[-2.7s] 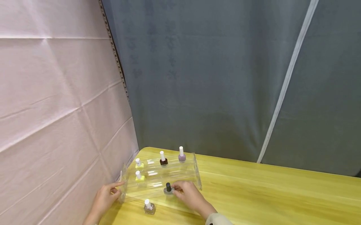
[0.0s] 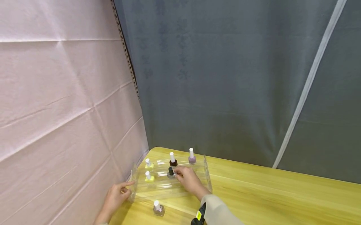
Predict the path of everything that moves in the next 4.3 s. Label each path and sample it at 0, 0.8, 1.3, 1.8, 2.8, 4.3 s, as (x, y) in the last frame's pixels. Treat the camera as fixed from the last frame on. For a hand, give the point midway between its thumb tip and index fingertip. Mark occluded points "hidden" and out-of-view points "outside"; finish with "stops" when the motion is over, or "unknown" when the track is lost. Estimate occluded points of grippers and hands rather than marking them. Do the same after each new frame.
right hand: (173, 175) (174, 178) (174, 177) (174, 177) (182, 176) (181, 196)

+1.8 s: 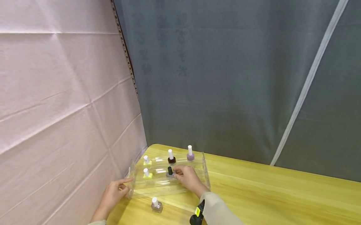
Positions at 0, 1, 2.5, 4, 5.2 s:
right hand: (172, 175) (181, 174) (179, 193) (161, 211) (158, 211)

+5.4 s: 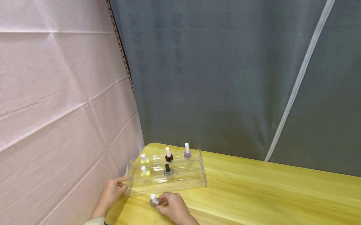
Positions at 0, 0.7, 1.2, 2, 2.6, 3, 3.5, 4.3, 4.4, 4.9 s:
taupe glitter nail polish bottle with white cap: (155, 201) (156, 201) (161, 200) (174, 192) (178, 185) (183, 179) (186, 172) (186, 164) stops
right hand: (156, 208) (157, 208) (163, 205) (175, 195) (180, 189) (184, 181) (188, 174) (188, 166) stops

